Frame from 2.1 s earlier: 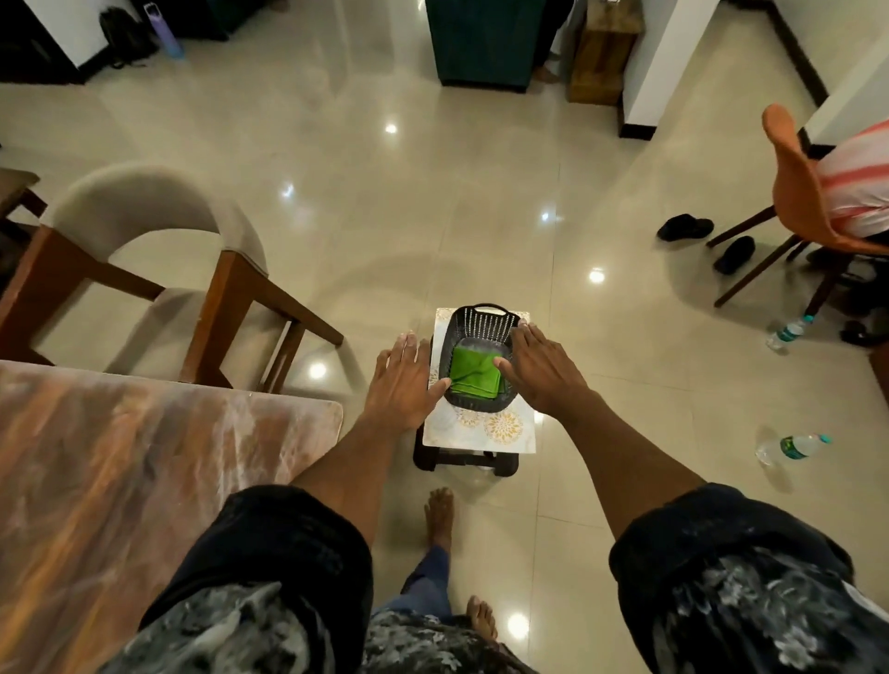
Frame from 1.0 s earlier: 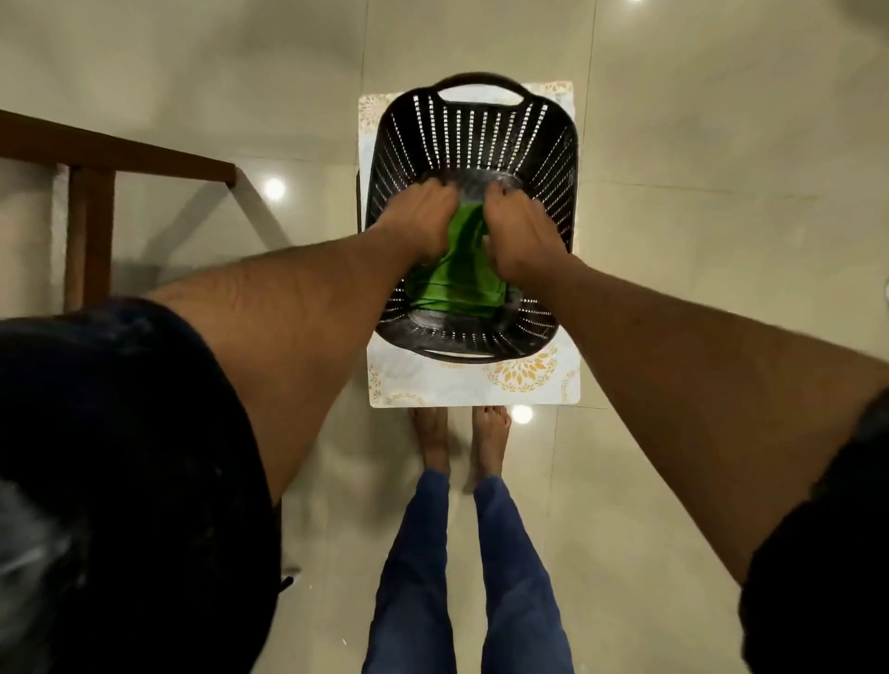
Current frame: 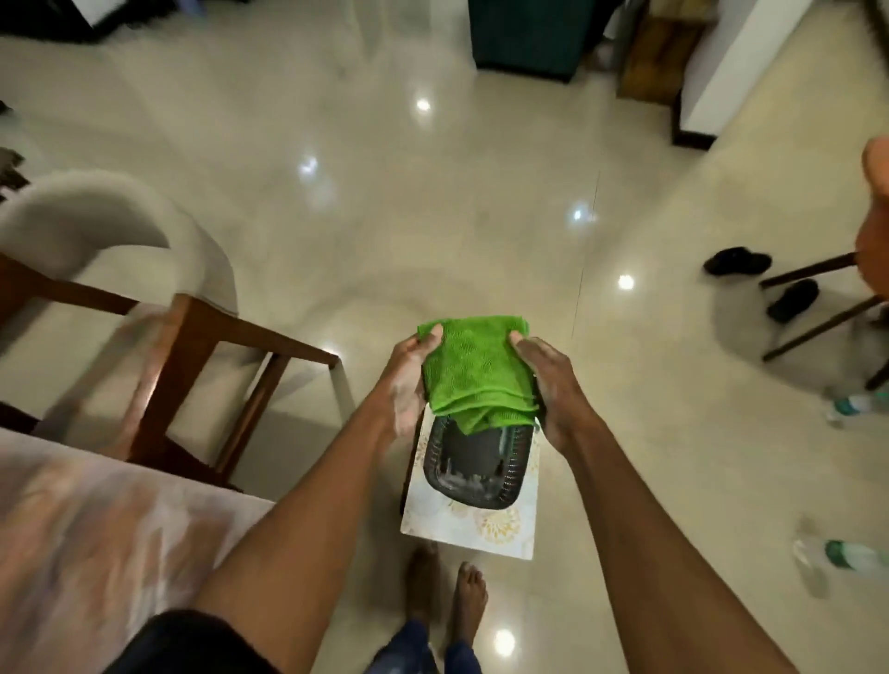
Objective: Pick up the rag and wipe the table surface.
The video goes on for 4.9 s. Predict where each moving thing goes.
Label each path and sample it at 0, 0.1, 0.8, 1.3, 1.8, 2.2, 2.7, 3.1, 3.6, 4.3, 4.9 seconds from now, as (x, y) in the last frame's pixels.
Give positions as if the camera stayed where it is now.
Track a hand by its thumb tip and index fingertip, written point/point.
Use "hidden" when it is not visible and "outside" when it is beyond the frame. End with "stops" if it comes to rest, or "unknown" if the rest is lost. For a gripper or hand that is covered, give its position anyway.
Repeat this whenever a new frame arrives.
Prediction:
green rag: (478, 371) (463, 370) (272, 384) (69, 662) outside outside outside outside outside outside outside
left hand: (442, 335)/(458, 338) (428, 327)/(449, 336) (210, 365)/(210, 371) outside outside outside outside outside outside outside outside
right hand: (505, 342)/(497, 351) (480, 335)/(476, 339) (288, 356)/(291, 325) (56, 627)/outside outside outside outside outside outside outside outside

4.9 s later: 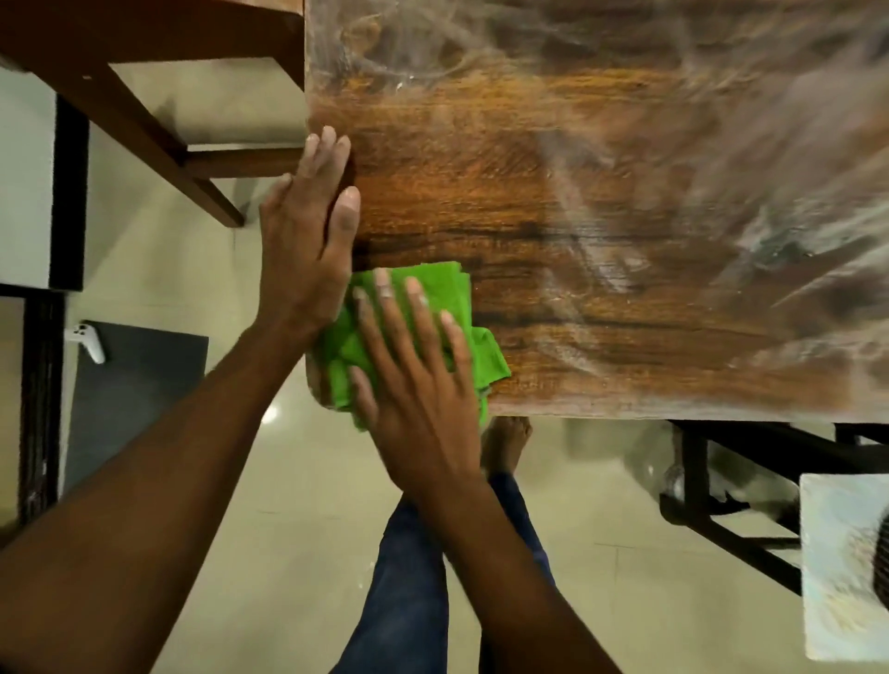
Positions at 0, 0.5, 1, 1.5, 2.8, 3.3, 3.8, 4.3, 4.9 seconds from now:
green rag: (410, 341) (579, 155) (566, 347) (607, 226) (677, 342) (720, 134) (750, 360) (795, 194) (833, 340)
left hand: (349, 188)/(339, 136) (460, 219)/(434, 144) (457, 216)/(433, 139) (456, 217)/(437, 141) (455, 214)/(437, 137) (462, 217)/(446, 137) (674, 201)/(672, 125) (672, 198)/(674, 127) (674, 199)/(667, 128)
right hand: (359, 366)/(375, 295) (531, 163)/(568, 96) (515, 363)/(543, 292) (563, 245)/(597, 175) (639, 343)/(681, 272) (690, 126)/(728, 53) (709, 368)/(752, 297) (772, 198)/(811, 126) (810, 346)/(850, 271)

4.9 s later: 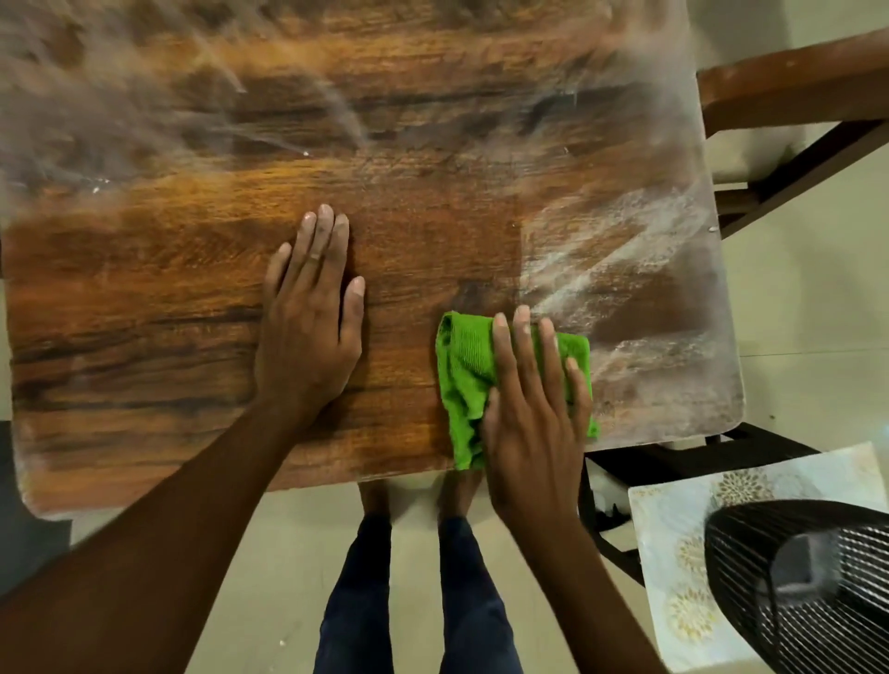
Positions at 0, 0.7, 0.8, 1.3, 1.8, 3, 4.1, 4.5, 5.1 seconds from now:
green rag: (513, 386) (512, 357) (528, 402) (517, 162) (453, 424) (544, 411) (637, 379) (634, 233) (664, 390)
left hand: (351, 275)/(331, 213) (350, 276)/(332, 211) (352, 277)/(332, 213) (352, 277)/(332, 215) (352, 278)/(335, 215) (358, 279)/(343, 215) (357, 280)/(343, 216) (358, 283)/(347, 220) (360, 289)/(345, 225)
right hand: (501, 393)/(512, 323) (504, 367)/(513, 296) (520, 417)/(527, 345) (515, 150)/(524, 83) (457, 447)/(451, 366) (529, 430)/(540, 365) (637, 389)/(637, 326) (632, 211)/(654, 152) (672, 408)/(678, 343)

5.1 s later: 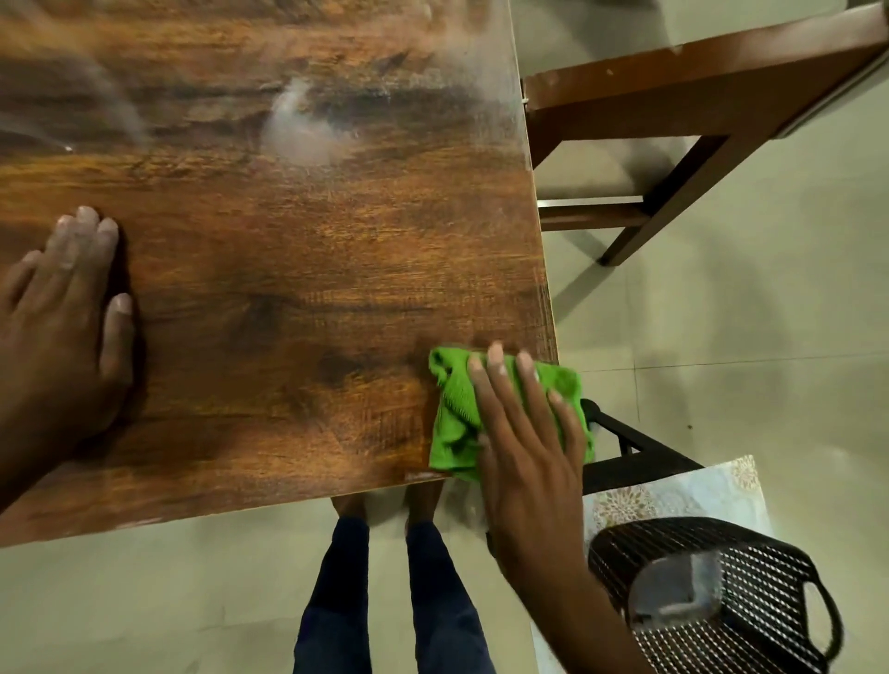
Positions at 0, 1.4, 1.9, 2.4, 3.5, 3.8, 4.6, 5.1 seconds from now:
green rag: (506, 411) (433, 347) (442, 361) stops
left hand: (119, 304)/(105, 229) (278, 302)/(239, 239) unknown
right hand: (490, 435)/(488, 364) (402, 359)/(410, 282) unknown

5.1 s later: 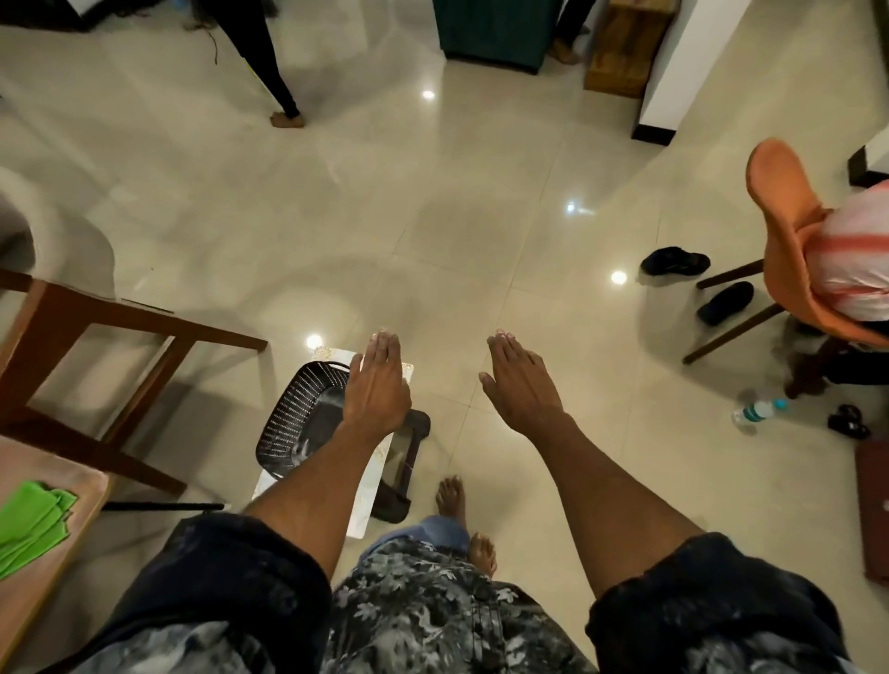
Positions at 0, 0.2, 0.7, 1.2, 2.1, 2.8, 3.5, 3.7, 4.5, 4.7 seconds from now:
green rag: (31, 525) (31, 525) (31, 525) (31, 525) (31, 525) (31, 525) (31, 525) (31, 525) (21, 536) (76, 513)
left hand: (400, 378)/(389, 332) (400, 341)/(386, 299) (375, 275)/(356, 241) (356, 231)/(326, 207) (245, 195)/(208, 188) (105, 248)/(62, 264) (44, 355)/(10, 388) (33, 384)/(4, 423) (80, 539)/(66, 585) (95, 543)/(91, 584)
right hand: (486, 371)/(494, 338) (484, 332)/(490, 302) (452, 255)/(454, 230) (433, 177)/(427, 157) (291, 152)/(274, 140) (124, 194)/(96, 196) (8, 284)/outside outside (15, 531)/outside (82, 503)/(38, 543)

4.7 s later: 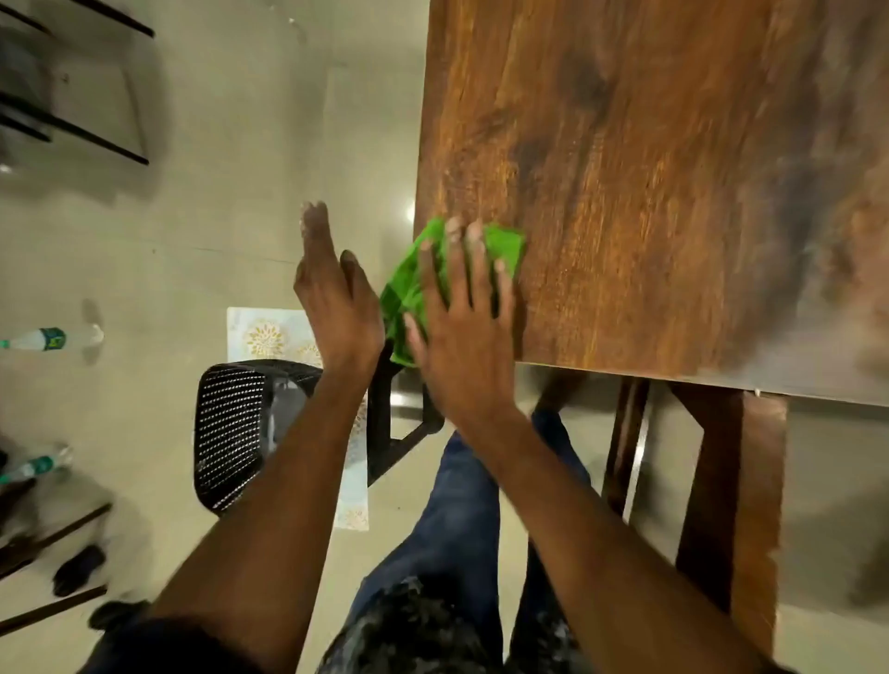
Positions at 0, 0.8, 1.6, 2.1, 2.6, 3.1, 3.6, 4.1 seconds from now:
green rag: (447, 285) (708, 321) (807, 68) (821, 193) outside (718, 308) outside outside
left hand: (340, 262)/(313, 209) (690, 204)/(684, 121) (692, 167)/(693, 87) (686, 173)/(689, 90) (691, 173)/(688, 94) (687, 172)/(685, 91) (693, 170)/(692, 88) (698, 173)/(699, 91)
right hand: (408, 309)/(438, 237) (693, 341)/(748, 289) (786, 88)/(845, 0) (790, 198)/(870, 115) (773, 13)/outside (658, 328)/(723, 258) outside outside

